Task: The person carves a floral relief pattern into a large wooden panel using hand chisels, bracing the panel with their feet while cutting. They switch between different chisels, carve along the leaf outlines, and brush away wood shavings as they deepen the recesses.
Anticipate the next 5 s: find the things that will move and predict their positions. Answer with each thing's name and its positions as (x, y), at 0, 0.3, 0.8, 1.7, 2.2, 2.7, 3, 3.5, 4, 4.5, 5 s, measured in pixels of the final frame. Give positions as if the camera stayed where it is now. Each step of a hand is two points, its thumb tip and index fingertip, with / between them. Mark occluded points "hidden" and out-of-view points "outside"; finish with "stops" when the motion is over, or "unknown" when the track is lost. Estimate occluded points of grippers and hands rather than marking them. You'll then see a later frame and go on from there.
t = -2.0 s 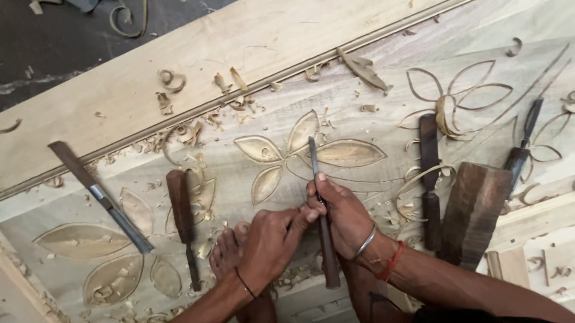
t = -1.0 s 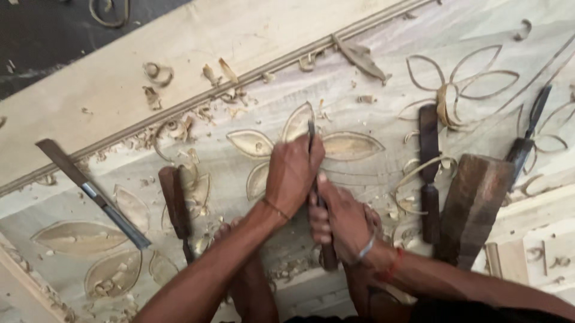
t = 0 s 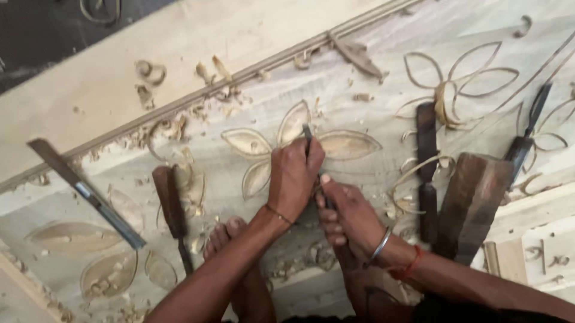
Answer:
long chisel with dark wooden handle: (327, 197) (327, 192) (333, 179) (346, 183) (348, 178) (353, 174) (353, 171) (359, 168) (363, 167) stops
left hand: (319, 143)/(314, 160) (320, 134)/(315, 154) (323, 125)/(323, 150) (325, 127)/(327, 156) (325, 123)/(328, 154) (327, 119)/(331, 153) (328, 117)/(333, 149) (331, 119)/(333, 154) (328, 114)/(335, 148) (331, 113)/(334, 146) (333, 117)/(331, 154)
right hand: (325, 179)/(324, 207) (327, 174)/(326, 201) (334, 164)/(336, 191) (340, 162)/(343, 188) (343, 156)/(351, 184) (347, 154)/(353, 179) (345, 151)/(354, 174) (351, 149)/(364, 174) stops

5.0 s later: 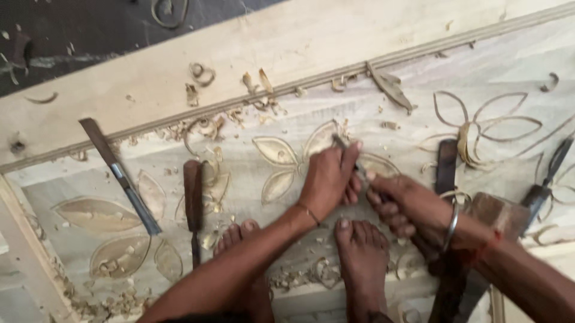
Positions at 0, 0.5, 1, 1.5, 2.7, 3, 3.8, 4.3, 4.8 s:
long chisel with dark wooden handle: (381, 196) (373, 198) (375, 196) (377, 189) (385, 182) (384, 183) (418, 160) (418, 192) (446, 242)
left hand: (359, 142)/(351, 176) (358, 146)/(352, 176) (359, 146)/(353, 175) (359, 142)/(357, 170) (365, 138)/(362, 166) (366, 138)/(365, 169) (356, 209)/(381, 180) (299, 165)/(285, 128) (357, 201)/(372, 179)
right hand: (372, 174)/(381, 198) (370, 179)/(376, 204) (367, 175)/(375, 201) (370, 171)/(376, 195) (373, 164)/(385, 188) (374, 161)/(380, 186) (431, 142)/(410, 175) (421, 179)/(397, 190) (442, 232)/(431, 209)

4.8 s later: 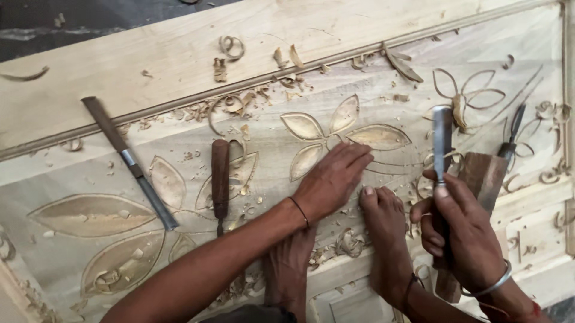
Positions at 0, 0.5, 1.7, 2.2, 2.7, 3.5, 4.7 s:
long chisel with dark wooden handle: (442, 199) (418, 235) (395, 116) (393, 121) (390, 123) (392, 121) (384, 126)
left hand: (358, 178)/(370, 157) (344, 184)/(357, 160) (378, 125)/(381, 128) (385, 130)/(381, 131) (383, 134)/(379, 134) (393, 138)/(388, 131) (386, 135)/(374, 134)
right hand: (439, 191)/(424, 174) (416, 242)/(405, 234) (465, 96)/(454, 87) (451, 99)/(452, 87) (448, 107)/(444, 94) (368, 164)/(367, 181) (360, 229)/(356, 240)

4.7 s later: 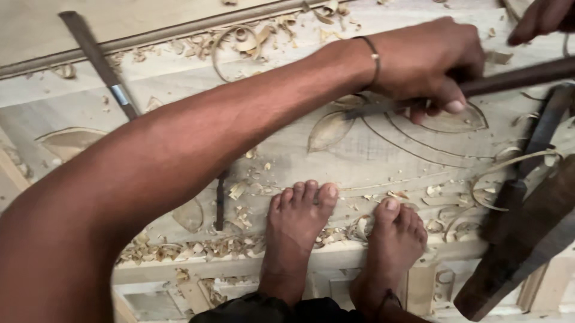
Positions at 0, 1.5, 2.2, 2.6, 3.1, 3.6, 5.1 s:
long chisel with dark wooden handle: (467, 89) (452, 68) (451, 68) (447, 64) (427, 54) (431, 56) (401, 46)
left hand: (466, 103)/(446, 98) (457, 82)/(441, 80) (461, 82)/(446, 80) (458, 79)/(443, 77) (432, 68)/(422, 66) (449, 63)/(440, 61) (413, 57)/(413, 44)
right hand: (392, 208)/(384, 217) (387, 206)/(391, 209) (391, 209)/(391, 210) (390, 207)/(392, 210) (387, 207)/(389, 209) (395, 206)/(396, 217) (392, 206)/(394, 207)

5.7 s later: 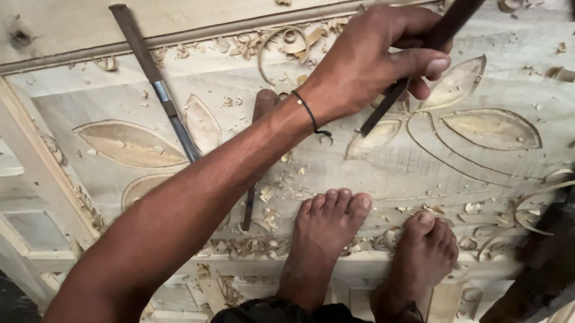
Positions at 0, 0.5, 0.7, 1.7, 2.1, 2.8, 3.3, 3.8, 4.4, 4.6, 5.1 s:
long chisel with dark wooden handle: (428, 49) (422, 56) (409, 50) (444, 37) (428, 41) (430, 41) (410, 40) (392, 47) (377, 55) (371, 59) (368, 59)
left hand: (446, 59)/(438, 56) (430, 68)/(427, 64) (423, 62)/(424, 51) (451, 62)/(456, 45) (442, 61)/(438, 53) (441, 61)/(436, 62) (422, 61)/(418, 53) (410, 60)/(412, 52) (389, 71)/(394, 52) (383, 77)/(388, 62) (378, 75)/(383, 62)
right hand: (420, 216)/(422, 222) (420, 218)/(422, 222) (417, 221)/(419, 226) (430, 219)/(421, 227) (428, 220)/(423, 229) (428, 217)/(423, 226) (429, 218)/(417, 228) (432, 215)/(415, 229) (424, 218)/(419, 226) (421, 217)/(419, 223) (431, 215)/(417, 225)

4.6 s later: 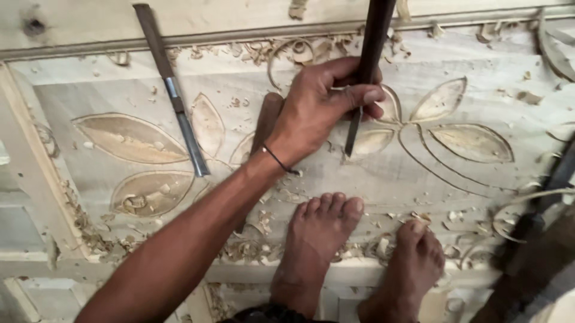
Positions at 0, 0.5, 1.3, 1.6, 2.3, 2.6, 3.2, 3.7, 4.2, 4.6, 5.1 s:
long chisel with dark wooden handle: (367, 76) (364, 76) (362, 79) (363, 79) (369, 80) (376, 84) (397, 173) (351, 191) (288, 223) (281, 214) (270, 206)
left hand: (377, 92)/(381, 80) (372, 90)/(376, 81) (371, 94)/(374, 86) (375, 98)/(376, 86) (380, 101)/(383, 91) (383, 107)/(386, 97) (393, 163)/(409, 160) (338, 211)/(338, 172) (278, 242)/(286, 200) (274, 234)/(280, 195) (258, 224)/(267, 189)
right hand: (405, 229)/(403, 236) (415, 228)/(402, 238) (414, 229)/(403, 239) (415, 224)/(406, 233) (412, 226)/(410, 227) (408, 228)/(410, 221) (473, 103)/(438, 138) (350, 201)/(340, 190) (295, 211)/(281, 219) (291, 200)/(276, 210) (281, 195)/(263, 201)

